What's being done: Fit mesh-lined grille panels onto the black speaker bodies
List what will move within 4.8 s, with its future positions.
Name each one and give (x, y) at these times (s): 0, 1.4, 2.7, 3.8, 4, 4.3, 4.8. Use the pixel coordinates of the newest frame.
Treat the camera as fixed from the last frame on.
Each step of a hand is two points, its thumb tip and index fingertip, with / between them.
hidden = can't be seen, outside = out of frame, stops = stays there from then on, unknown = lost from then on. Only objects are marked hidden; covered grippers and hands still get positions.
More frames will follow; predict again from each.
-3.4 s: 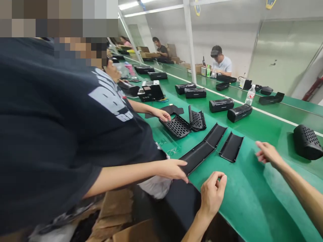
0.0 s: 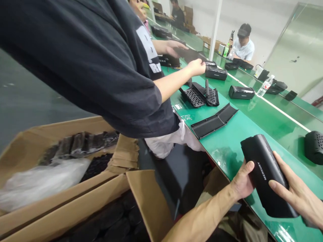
black speaker body: (269, 175) (273, 167) (263, 176) hidden hidden hidden hidden
curved black mesh-lined grille panel: (257, 183) (284, 176) (268, 182) hidden hidden hidden hidden
curved black mesh-lined grille panel: (207, 126) (207, 126) (207, 126) (207, 126) (203, 133) (216, 170) (233, 183)
left hand: (253, 163)/(261, 152) (265, 164)/(257, 137) (254, 161)/(249, 141) (188, 128)/(189, 128) (184, 135)/(186, 136) (186, 170)/(188, 169) (221, 164)/(230, 169)
right hand: (272, 180)/(274, 152) (291, 182)/(299, 155) (295, 193)/(283, 172) unknown

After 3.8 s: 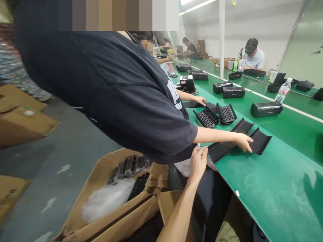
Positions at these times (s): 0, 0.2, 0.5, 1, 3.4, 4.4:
black speaker body: (266, 109) (266, 109) (266, 109) (266, 109) (317, 140) (308, 224)
curved black mesh-lined grille panel: (221, 149) (220, 154) (237, 199) (261, 220) hidden (287, 214)
left hand: (206, 148)/(208, 147) (202, 157)/(205, 156) (207, 197)/(209, 193) (242, 194)/(254, 197) unknown

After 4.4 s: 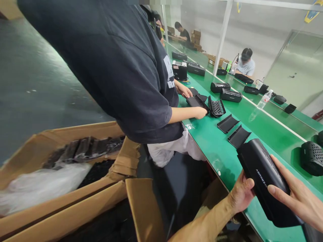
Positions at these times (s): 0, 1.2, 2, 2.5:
black speaker body: (267, 182) (278, 170) (299, 188) (280, 187)
curved black mesh-lined grille panel: (254, 188) (266, 176) (270, 179) (274, 200)
left hand: (253, 183)/(258, 163) (258, 163)/(258, 146) (260, 169)/(274, 174) (260, 188)/(255, 154)
right hand: (270, 187)/(271, 157) (281, 198)/(299, 182) (276, 200)/(295, 170) (283, 207)/(299, 175)

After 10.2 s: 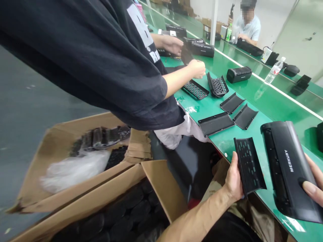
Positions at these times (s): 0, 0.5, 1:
curved black mesh-lined grille panel: (249, 165) (252, 170) (255, 168)
left hand: (235, 151)/(257, 161) (245, 151)/(267, 152) (248, 147)/(270, 151)

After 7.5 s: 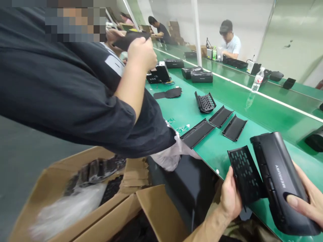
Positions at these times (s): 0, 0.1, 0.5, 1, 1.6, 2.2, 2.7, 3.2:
black speaker body: hidden (275, 179) (263, 175) (264, 171) (266, 162) (288, 182) (288, 171) (278, 172)
curved black mesh-lined grille panel: (247, 175) (246, 176) (247, 179) (251, 178) (259, 170) (281, 195) (280, 188) (276, 186)
left hand: (232, 165)/(248, 162) (235, 165)/(252, 161) (239, 168)/(255, 156) (244, 162)/(253, 151) (250, 164)/(255, 145) (258, 177)/(260, 134) (247, 156)/(255, 142) (265, 184)/(255, 146)

